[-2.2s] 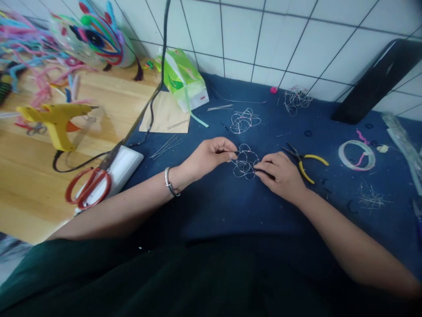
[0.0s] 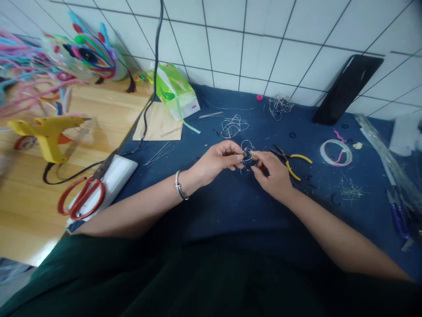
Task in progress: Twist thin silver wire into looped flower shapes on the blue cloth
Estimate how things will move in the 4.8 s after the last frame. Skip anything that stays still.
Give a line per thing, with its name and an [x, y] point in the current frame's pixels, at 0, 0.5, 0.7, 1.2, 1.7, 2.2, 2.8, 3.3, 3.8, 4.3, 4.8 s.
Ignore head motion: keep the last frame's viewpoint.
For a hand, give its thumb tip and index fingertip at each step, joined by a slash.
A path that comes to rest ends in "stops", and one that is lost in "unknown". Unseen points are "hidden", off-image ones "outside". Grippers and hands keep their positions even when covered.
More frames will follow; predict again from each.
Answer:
looped silver wire flower: [247, 157] [256, 159] [258, 156] [259, 161] [259, 161] [257, 162] [260, 163] [253, 158] stops
left hand: [244, 157]/[243, 155] [245, 155]/[249, 156] [242, 153]/[244, 150] [246, 162]/[248, 159] [245, 158]/[239, 163] [244, 156]/[244, 156] [248, 165]/[257, 154] [246, 158]/[247, 154] [240, 151]/[243, 153] [239, 150]/[240, 152] [238, 156]/[244, 154]
right hand: [256, 167]/[250, 154] [257, 163]/[256, 161] [263, 157]/[262, 157] [264, 163]/[265, 162] [262, 161]/[263, 162] [262, 159]/[262, 154] [258, 163]/[258, 160] [258, 164]/[255, 159] [262, 159]/[259, 154] [263, 158]/[260, 154] [266, 158]/[264, 152]

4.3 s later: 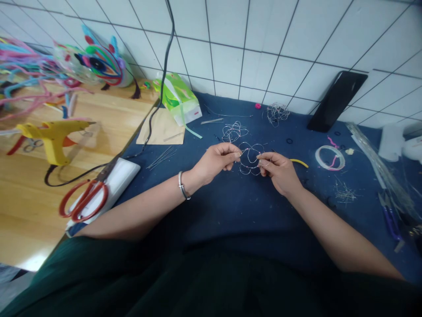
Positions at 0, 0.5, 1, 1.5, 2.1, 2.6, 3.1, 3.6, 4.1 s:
looped silver wire flower: [250, 158] [252, 159] [253, 163] [252, 165] [250, 168] [249, 174] [249, 173] [251, 172] [251, 175]
left hand: [240, 154]/[241, 155] [239, 159]/[244, 158] [246, 167]/[253, 162] [244, 171]/[251, 168] [243, 174]/[247, 176] [241, 174]/[244, 176] [242, 173]/[245, 174] [242, 169]/[248, 169] [243, 175]/[250, 174]
right hand: [262, 161]/[259, 158] [265, 161]/[263, 156] [254, 168]/[256, 169] [254, 170]/[253, 170] [259, 171]/[252, 172] [257, 174]/[253, 175] [264, 165]/[259, 167] [264, 163]/[260, 164] [262, 165]/[261, 159]

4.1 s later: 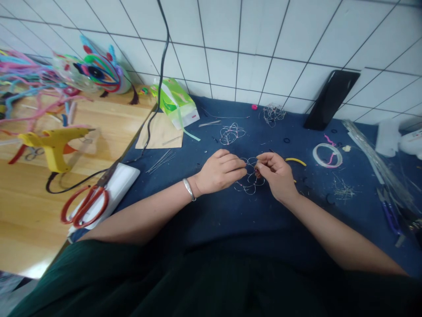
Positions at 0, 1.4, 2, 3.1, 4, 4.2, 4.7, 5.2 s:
looped silver wire flower: [249, 175] [247, 168] [248, 166] [251, 163] [246, 162] [242, 166] [243, 168] [246, 170]
left hand: [241, 175]/[248, 174] [236, 154]/[237, 158] [236, 154]/[238, 156] [238, 160]/[240, 157] [230, 162]/[236, 162] [227, 166]/[234, 169] [231, 163]/[236, 161] [247, 159]/[247, 157]
right hand: [259, 165]/[258, 159] [261, 160]/[262, 155] [263, 158]/[264, 153] [267, 156]/[268, 151] [262, 170]/[254, 170] [259, 178]/[247, 180] [261, 177]/[251, 179] [261, 165]/[255, 158]

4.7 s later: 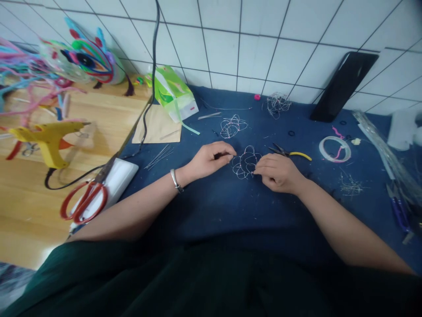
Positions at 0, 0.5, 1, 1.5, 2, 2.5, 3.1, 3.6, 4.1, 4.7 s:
looped silver wire flower: [245, 163] [249, 165] [249, 170] [249, 168] [249, 167] [249, 167] [250, 165] [251, 165] [250, 158] [253, 158]
left hand: [232, 158]/[238, 156] [249, 153]/[250, 152] [246, 159]/[251, 157] [242, 161]/[244, 160] [243, 159]/[245, 158] [245, 158]/[247, 158] [240, 155]/[243, 155] [244, 155]/[244, 155] [242, 151]/[241, 149] [244, 150]/[243, 151]
right hand: [265, 173]/[254, 175] [264, 160]/[258, 153] [260, 164]/[255, 150] [267, 157]/[261, 152] [261, 162]/[258, 150] [262, 161]/[257, 153] [265, 157]/[260, 150] [265, 157]/[261, 148] [263, 161]/[261, 145] [262, 160]/[260, 152]

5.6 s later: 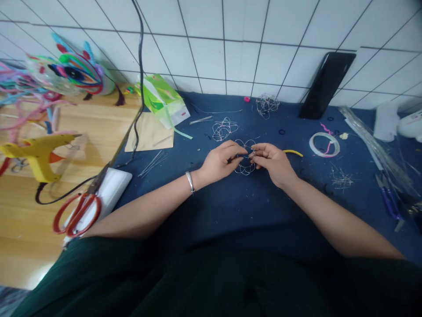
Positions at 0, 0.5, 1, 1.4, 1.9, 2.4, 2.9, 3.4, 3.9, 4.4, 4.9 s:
left hand: [240, 158]/[247, 152] [241, 156]/[244, 156] [239, 154]/[239, 156] [242, 159]/[243, 162] [240, 158]/[239, 160] [243, 161]/[243, 163] [244, 162]/[243, 163] [243, 161]/[242, 160] [244, 162]/[243, 160] [244, 161]/[243, 160] [241, 159]/[240, 157]

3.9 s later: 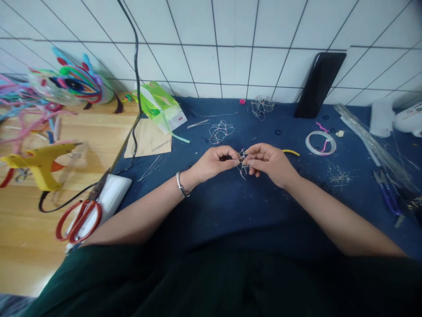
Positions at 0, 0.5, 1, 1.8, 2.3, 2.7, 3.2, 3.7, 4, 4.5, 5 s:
looped silver wire flower: [244, 164] [243, 163] [240, 164] [238, 165] [236, 159] [239, 164] [242, 166] [235, 162] [234, 161] [233, 164] [231, 166]
left hand: [240, 163]/[239, 162] [239, 163]/[239, 161] [236, 161]/[236, 159] [234, 164]/[231, 162] [229, 160]/[232, 161] [232, 164]/[234, 164] [235, 168]/[237, 168] [228, 164]/[230, 165] [227, 165]/[229, 165] [227, 167]/[227, 167] [224, 169]/[222, 166]
right hand: [248, 161]/[247, 154] [250, 157]/[246, 152] [244, 156]/[241, 149] [248, 154]/[245, 148] [245, 159]/[242, 158] [241, 169]/[235, 163] [238, 174]/[237, 173] [239, 167]/[239, 166] [241, 166]/[236, 146] [243, 168]/[234, 152] [244, 166]/[239, 163]

